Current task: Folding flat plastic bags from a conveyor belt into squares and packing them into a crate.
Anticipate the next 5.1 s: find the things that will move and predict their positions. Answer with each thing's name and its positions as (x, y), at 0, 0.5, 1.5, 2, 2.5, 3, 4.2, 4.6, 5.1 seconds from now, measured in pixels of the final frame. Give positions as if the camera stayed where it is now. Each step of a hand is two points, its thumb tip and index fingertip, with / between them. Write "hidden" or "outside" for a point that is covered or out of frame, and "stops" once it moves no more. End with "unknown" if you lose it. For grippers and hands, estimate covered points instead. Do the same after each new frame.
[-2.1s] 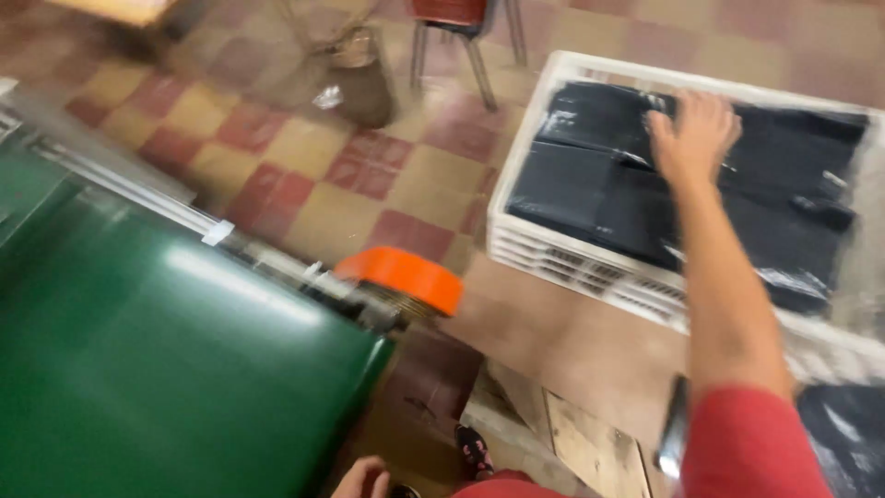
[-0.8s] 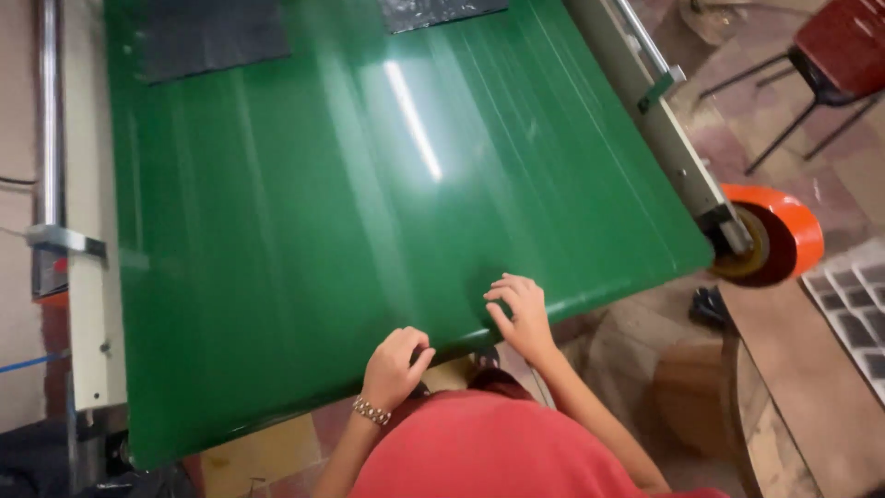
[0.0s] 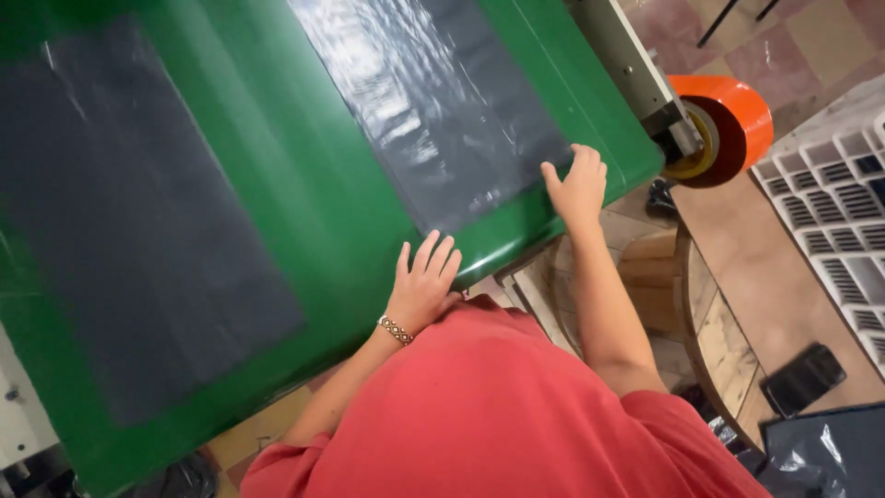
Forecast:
black plastic bag: (431, 94) (445, 132) (449, 157) (434, 161) (434, 156) (443, 196) (476, 193) (482, 186) (483, 179)
left hand: (455, 296)/(458, 254) (472, 285)/(463, 258) (372, 183)/(365, 174) (338, 119)/(333, 125) (354, 140)/(397, 142) (341, 222)/(345, 211) (477, 245)/(463, 248) (451, 178)/(433, 190) (445, 261)/(400, 227)
right hand: (545, 168)/(574, 148) (552, 189)/(577, 181) (624, 90)/(545, 116) (451, 68)/(457, 26) (456, 78)/(455, 67) (525, 187)/(519, 185) (460, 269)/(442, 254) (504, 190)/(495, 196) (492, 228)/(494, 219)

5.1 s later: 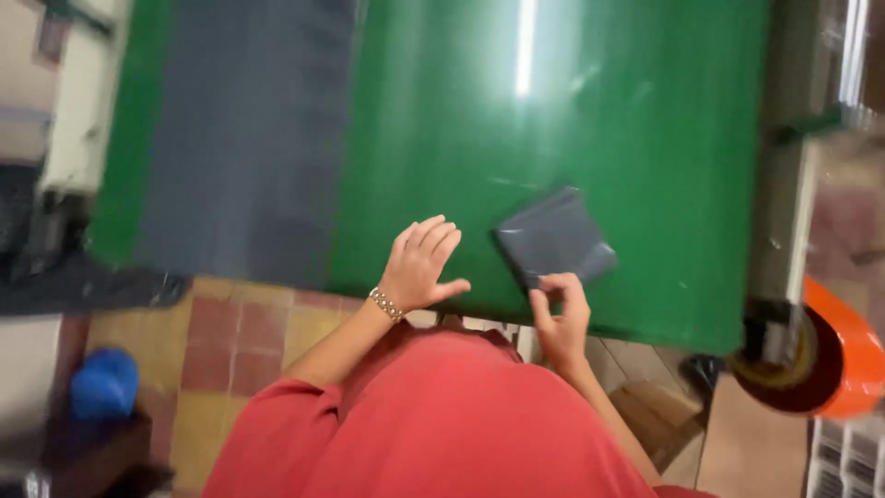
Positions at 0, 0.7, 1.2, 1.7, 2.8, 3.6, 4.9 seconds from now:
black plastic bag: (249, 138) (234, 108) (278, 37) (317, 34) (262, 55) (273, 128) (520, 221)
left hand: (473, 287)/(459, 231) (189, 261)/(191, 235) outside outside (187, 83)/(168, 46) (255, 117)/(261, 146) (499, 185)/(493, 172)
right hand: (535, 289)/(542, 284) (293, 285)/(282, 257) outside outside (336, 102)/(320, 91) (268, 184)/(254, 172) (528, 258)/(592, 256)

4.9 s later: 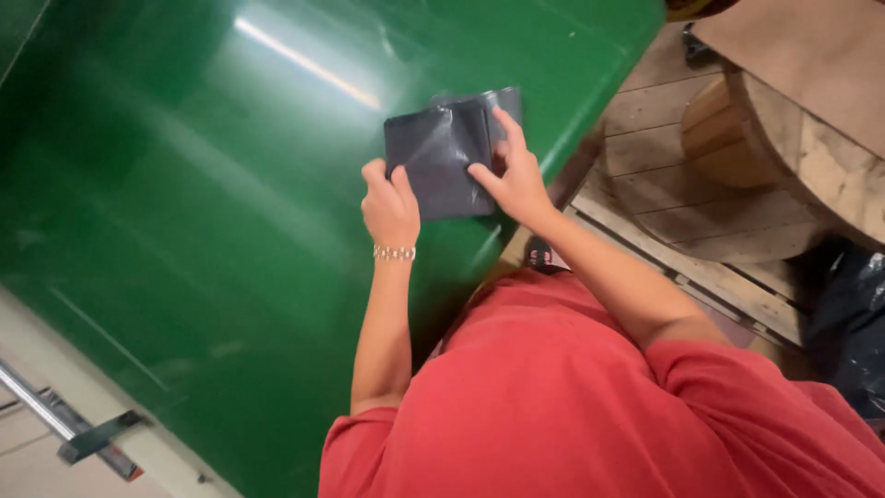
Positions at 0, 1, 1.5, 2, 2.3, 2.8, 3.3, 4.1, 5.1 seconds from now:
black plastic bag: (440, 162) (473, 112) (477, 111) (481, 129) (582, 123) outside outside outside outside
left hand: (396, 166)/(384, 167) (465, 133)/(429, 107) (461, 140)/(430, 108) (447, 120)/(430, 107) (567, 105)/(558, 83) (821, 56)/(826, 36) (795, 92)/(788, 81) (790, 88)/(776, 80) (747, 98)/(741, 91)
right hand: (472, 170)/(497, 110) (470, 154)/(461, 111) (467, 183)/(466, 111) (485, 171)/(483, 104) (589, 113)/(591, 34) outside outside outside outside

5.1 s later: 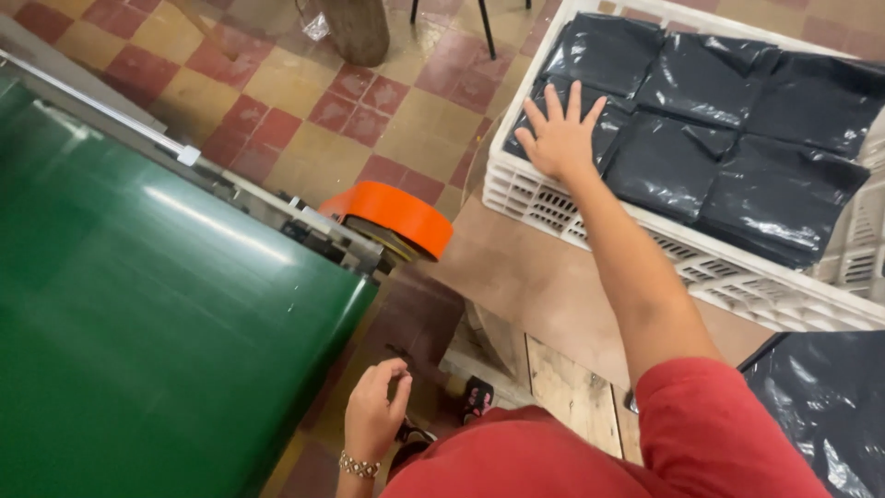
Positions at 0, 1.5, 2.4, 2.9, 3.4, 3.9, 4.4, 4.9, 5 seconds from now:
black plastic bag: hidden outside (108, 407) (34, 495) (156, 386) (156, 384) (129, 395) (140, 428) (143, 431)
left hand: (407, 378)/(406, 368) outside outside outside (53, 427)/(57, 437) (48, 425)/(22, 434) (76, 419)/(103, 403) (85, 477)/(99, 466) (99, 476)/(90, 469)
right hand: (516, 129)/(525, 100) outside (332, 394)/(274, 374) (265, 421)/(256, 421) (118, 307)/(119, 292) (139, 303)/(134, 282) (123, 318)/(107, 307) (215, 376)/(195, 388) (220, 379)/(202, 383)

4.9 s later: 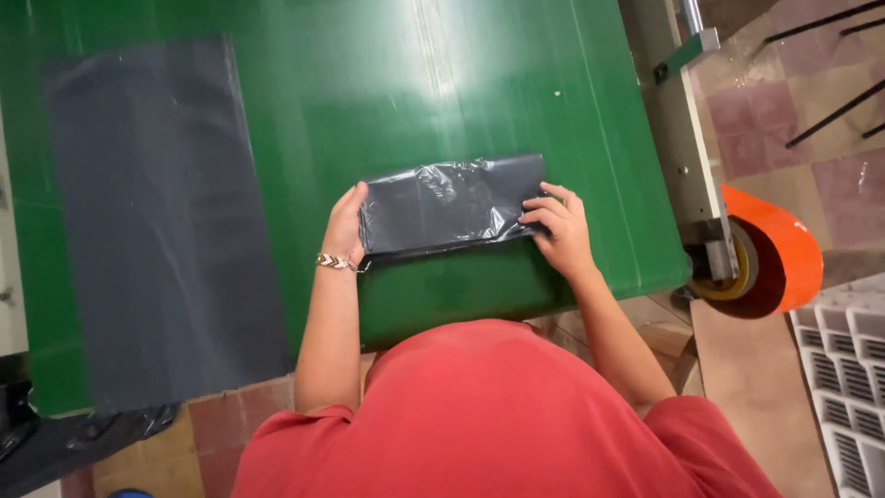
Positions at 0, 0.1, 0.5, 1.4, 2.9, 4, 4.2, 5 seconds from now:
black plastic bag: (454, 205) (452, 208) (459, 210) (467, 206) (489, 224) stops
black plastic bag: (166, 224) (166, 224) (166, 224) (166, 224) (166, 224) (155, 149) (191, 134) (185, 131)
left hand: (360, 186)/(366, 185) (372, 197)/(364, 182) (472, 212)/(459, 174) (422, 256)/(415, 250) (363, 355)/(313, 310) outside (51, 69)/(45, 66) (39, 82)/(107, 101)
right hand: (531, 224)/(521, 222) (532, 230)/(524, 222) (430, 210)/(432, 166) (436, 265)/(430, 226) (396, 336)/(372, 322) (179, 81)/(185, 70) (200, 50)/(203, 36) (191, 48)/(183, 34)

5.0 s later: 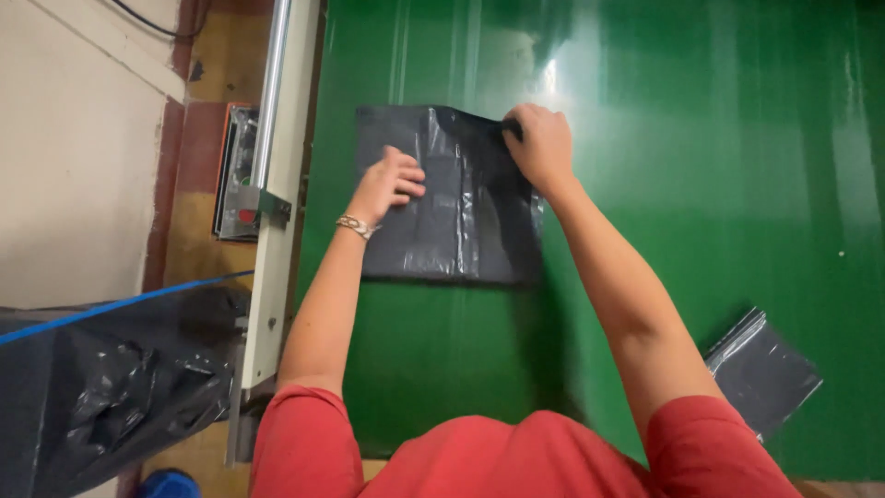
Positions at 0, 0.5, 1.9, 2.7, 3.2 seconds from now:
black plastic bag: (449, 196) (439, 239) (460, 317) (460, 287) (686, 346)
left hand: (388, 145)/(415, 164) (347, 210)/(339, 196) (437, 304)/(445, 341) (455, 281)/(449, 271) (720, 353)/(705, 335)
right hand: (507, 134)/(509, 123) (509, 284)/(505, 281) (481, 389)/(475, 391) (506, 362)/(513, 330) (771, 414)/(852, 398)

